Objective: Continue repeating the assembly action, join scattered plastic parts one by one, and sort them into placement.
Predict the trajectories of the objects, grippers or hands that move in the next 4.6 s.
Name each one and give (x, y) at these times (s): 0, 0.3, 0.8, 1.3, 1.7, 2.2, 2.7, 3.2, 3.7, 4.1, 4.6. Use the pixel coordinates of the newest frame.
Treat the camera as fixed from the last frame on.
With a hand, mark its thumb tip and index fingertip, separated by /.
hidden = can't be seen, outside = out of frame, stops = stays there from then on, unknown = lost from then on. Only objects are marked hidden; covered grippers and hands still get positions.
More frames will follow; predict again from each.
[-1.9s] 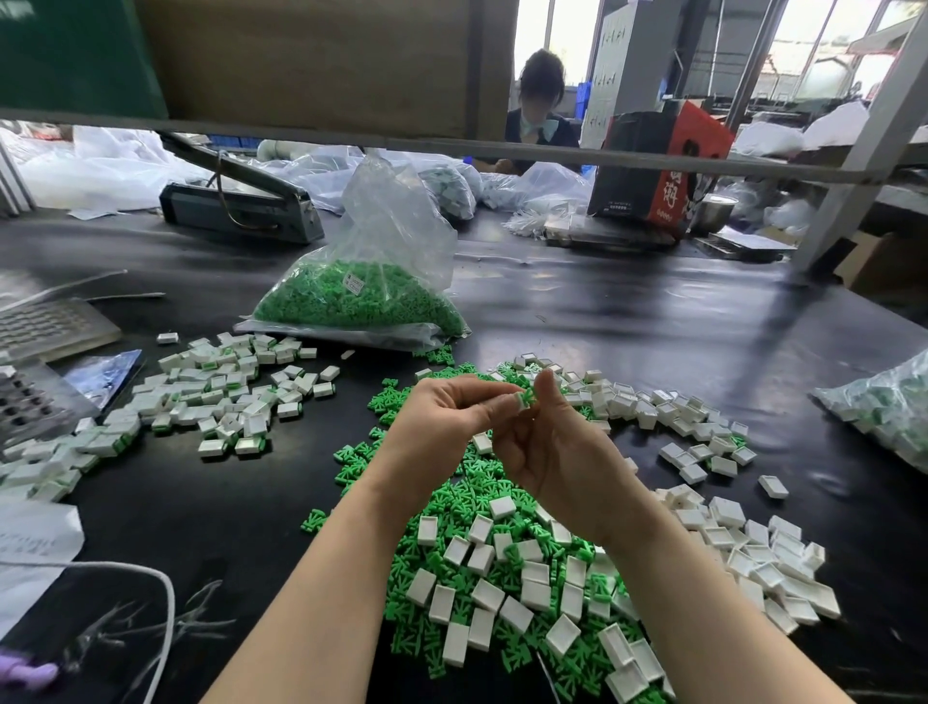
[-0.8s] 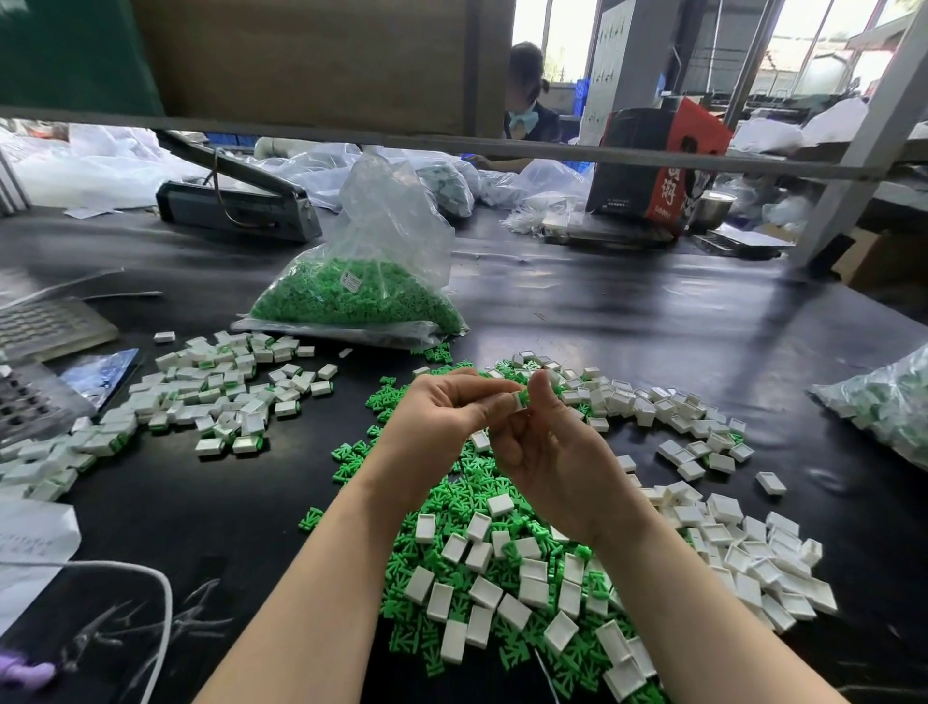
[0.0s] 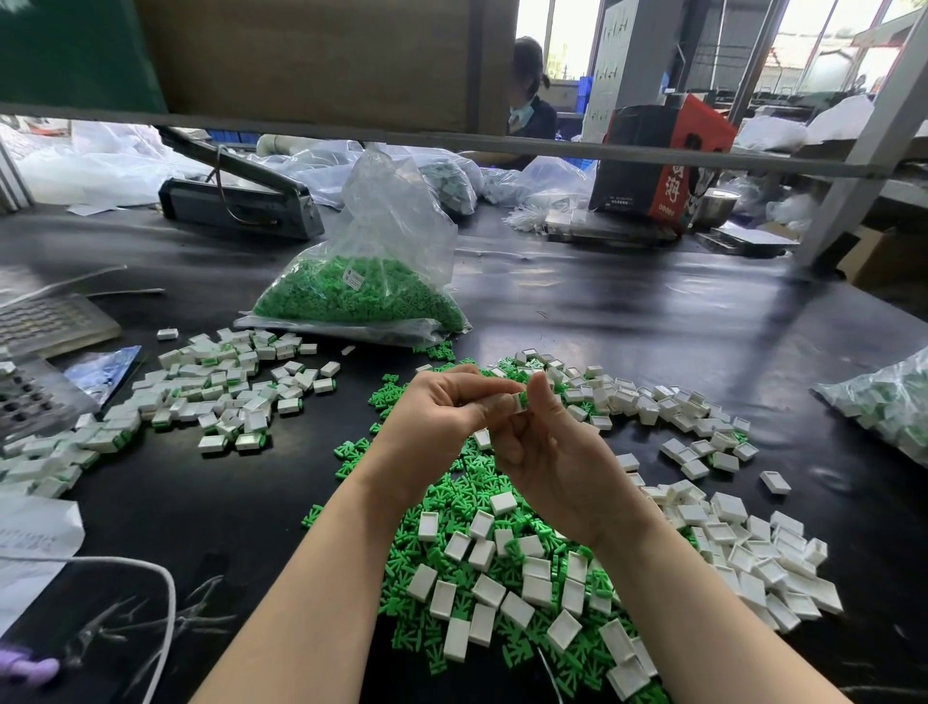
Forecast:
left hand: (515, 401)/(530, 392) (515, 398)/(529, 390) (513, 398)/(530, 388) (510, 402)/(527, 392) (518, 399)/(529, 391) (522, 394)/(535, 387) (517, 400)/(526, 394) (512, 415)/(524, 411) (520, 415)/(522, 416) (512, 400)/(527, 402) (500, 386)/(508, 378)
right hand: (533, 375)/(487, 406) (537, 367)/(489, 402) (534, 376)/(482, 399) (527, 376)/(483, 407) (537, 365)/(502, 426) (531, 371)/(495, 400) (526, 372)/(487, 405) (512, 394)/(466, 397) (507, 387)/(466, 397) (529, 368)/(490, 406) (530, 380)/(515, 395)

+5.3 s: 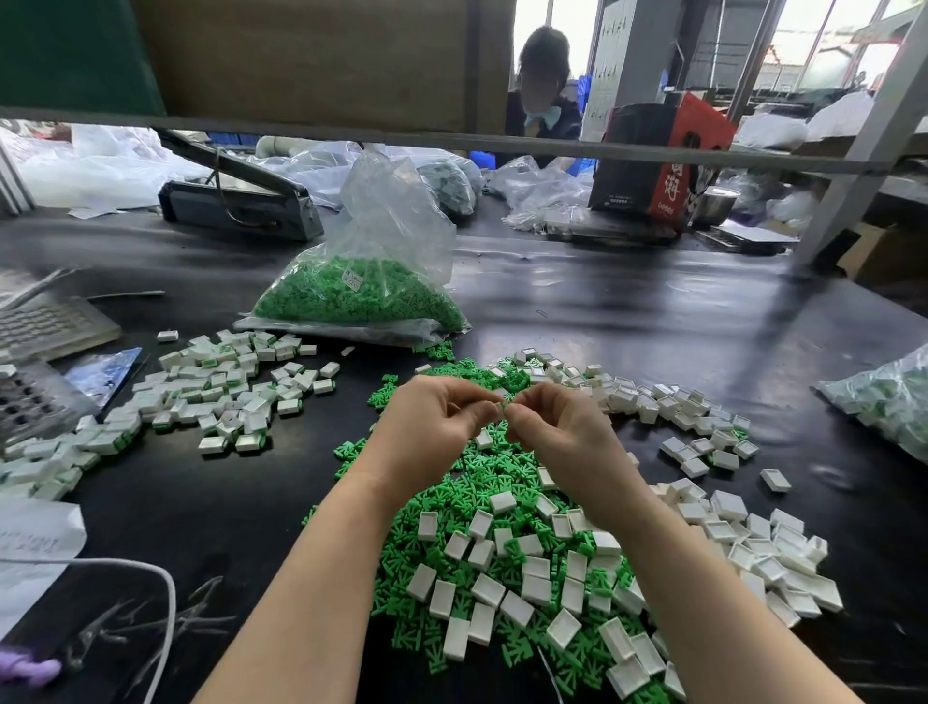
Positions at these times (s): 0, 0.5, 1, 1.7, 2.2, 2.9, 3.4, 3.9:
white plastic housing with green insert: (502, 401) (333, 442) (172, 481) stops
small white plastic housing: hidden (549, 457) (543, 459) (515, 395) (494, 394) (498, 384) (509, 386) (512, 387)
left hand: (494, 404)/(506, 400) (284, 395)/(300, 376) (384, 366)/(404, 362) (524, 413)/(528, 386) (514, 411)/(497, 391) (508, 392)/(501, 379) (513, 391)/(511, 380) (518, 392)/(507, 385)
right hand: (506, 408)/(507, 418) (553, 424)/(556, 427) (534, 452)/(537, 448) (521, 409)/(514, 401) (498, 472)/(497, 465) (545, 384)/(537, 367) (533, 383)/(532, 373) (534, 381)/(532, 376)

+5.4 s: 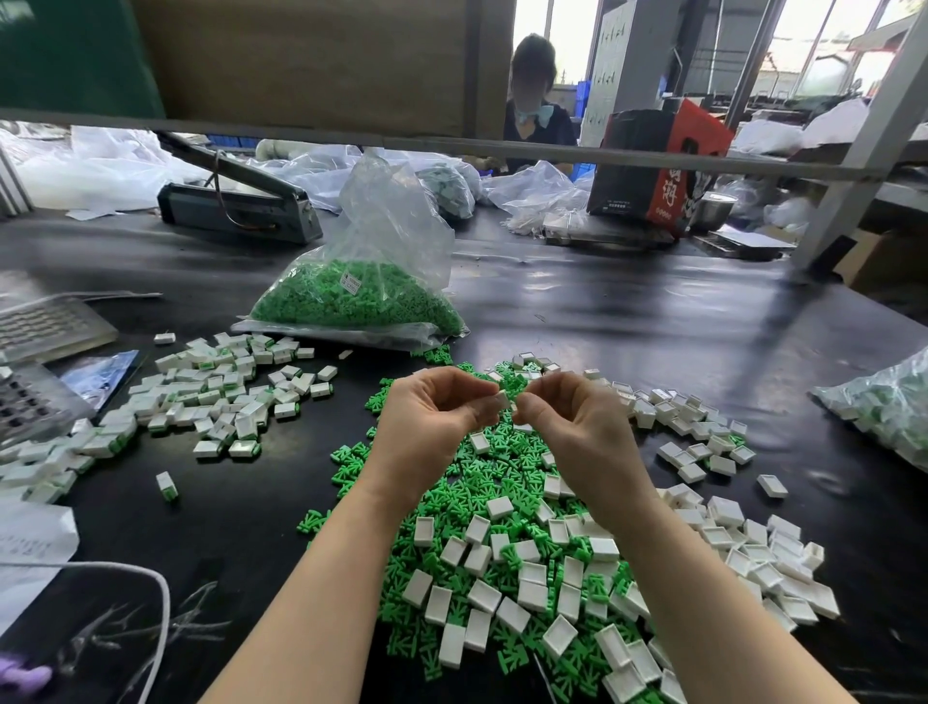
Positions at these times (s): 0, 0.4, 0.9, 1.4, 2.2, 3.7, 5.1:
small white plastic housing: (502, 398) (499, 405) (502, 421) (505, 437) (503, 440) (506, 395) hidden
left hand: (505, 404)/(500, 394) (501, 410)/(501, 401) (498, 421)/(498, 436) (501, 435)/(505, 451) (499, 438)/(502, 451) (503, 395)/(515, 398) (503, 410)/(502, 421)
right hand: (515, 398)/(516, 403) (509, 413)/(512, 426) (510, 425)/(515, 450) (507, 440)/(527, 468) (503, 446)/(521, 472) (517, 378)/(487, 407) (497, 402)/(475, 420)

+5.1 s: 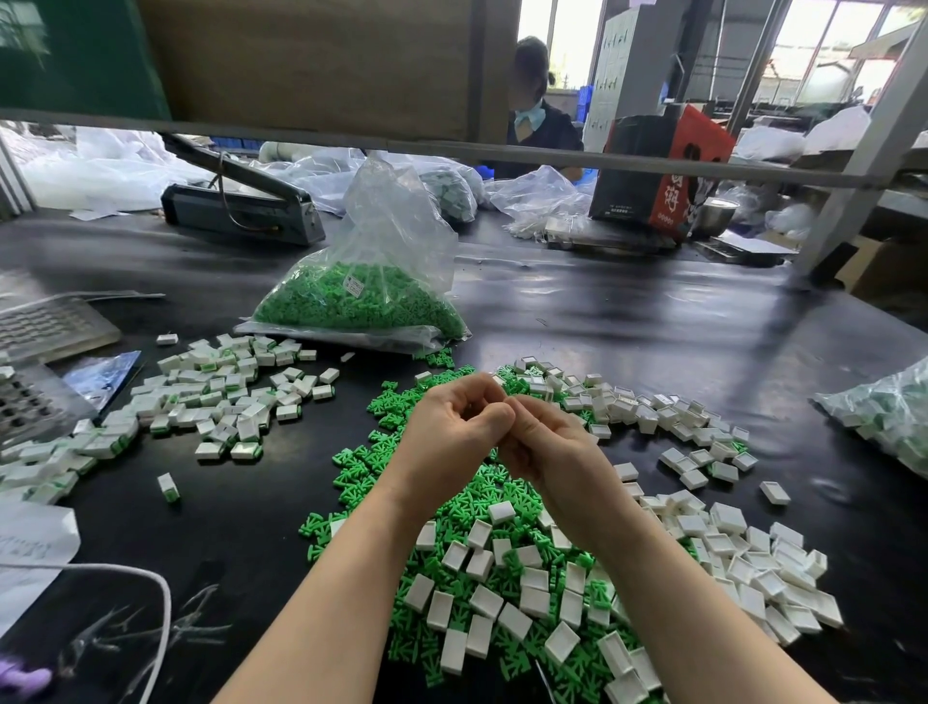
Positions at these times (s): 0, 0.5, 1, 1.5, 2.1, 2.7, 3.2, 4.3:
small white plastic housing: hidden (516, 410) hidden hidden (281, 430) stops
small white plastic housing: hidden hidden hidden (556, 463) (553, 461) (522, 418) (525, 413) hidden
left hand: (506, 414)/(504, 425) (510, 402)/(522, 417) (457, 376)/(467, 381) (281, 400)/(289, 375) (401, 365)/(421, 368) (521, 423)/(525, 409) (536, 414)/(530, 405) (520, 416)/(527, 415)
right hand: (499, 405)/(477, 423) (533, 375)/(496, 424) (549, 377)/(521, 429) (559, 430)/(562, 439) (551, 452)/(552, 448) (519, 422)/(528, 383) (549, 374)/(501, 442) (529, 392)/(492, 420)

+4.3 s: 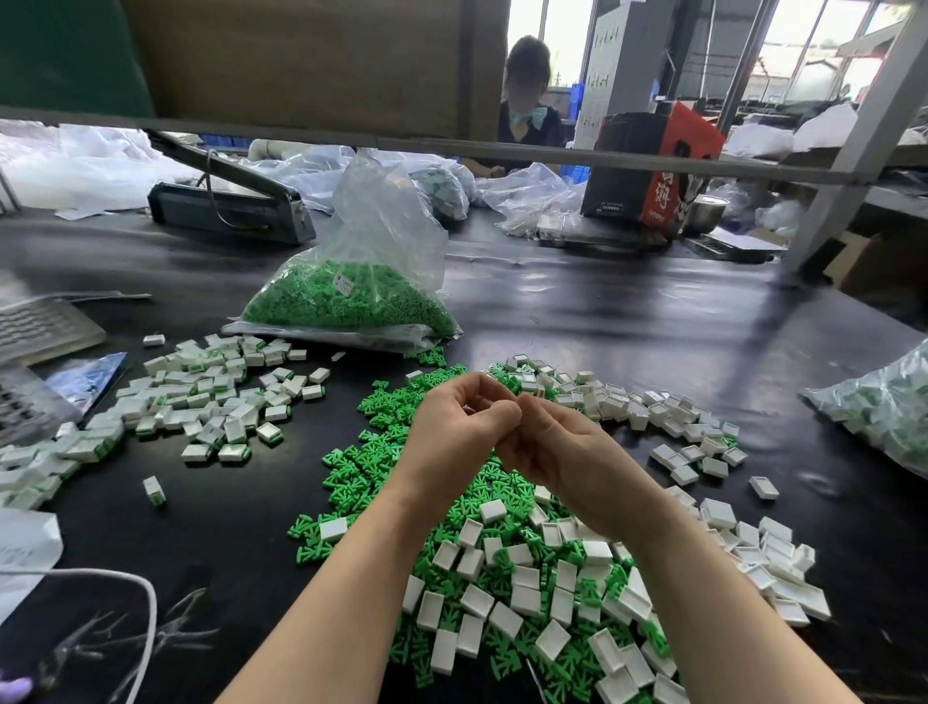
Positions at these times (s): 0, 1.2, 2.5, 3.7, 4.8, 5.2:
small white plastic housing: hidden (514, 407) hidden (283, 435) stops
left hand: (511, 414)/(517, 413) (516, 405)/(520, 407) (310, 413)/(311, 410) (506, 416)/(510, 392) (505, 403)/(507, 388) (515, 404)/(506, 399)
right hand: (519, 390)/(483, 419) (522, 375)/(483, 430) (564, 446)/(596, 450) (501, 459)/(500, 431) (538, 387)/(533, 375) (531, 385)/(533, 384)

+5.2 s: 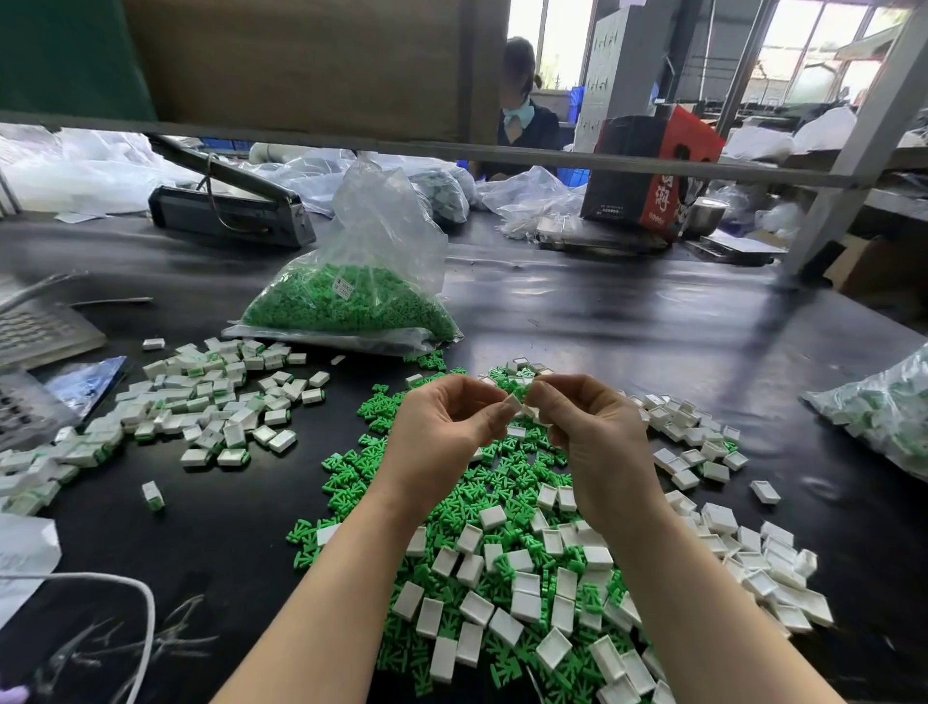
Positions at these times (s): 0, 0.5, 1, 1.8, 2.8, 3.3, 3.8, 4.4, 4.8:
small white plastic housing: (512, 402) (513, 407) (507, 411) (503, 435) (509, 414) (506, 423) hidden hidden hidden
small green plastic clip: (522, 393) (519, 396) (514, 411) (509, 436) (516, 417) (514, 423) hidden hidden hidden
left hand: (515, 409)/(506, 403) (512, 408)/(505, 405) (504, 412)/(504, 407) (499, 432)/(503, 446) (499, 417)/(499, 422) (496, 421)/(499, 438) (494, 421)/(498, 438) (498, 425)/(490, 449) (505, 433)/(499, 455)
right hand: (530, 390)/(533, 388) (525, 391)/(530, 393) (515, 409)/(520, 414) (506, 437)/(529, 466) (519, 410)/(525, 442) (514, 423)/(526, 450) (506, 426)/(519, 450) (507, 429)/(512, 463) (505, 439)/(520, 468)

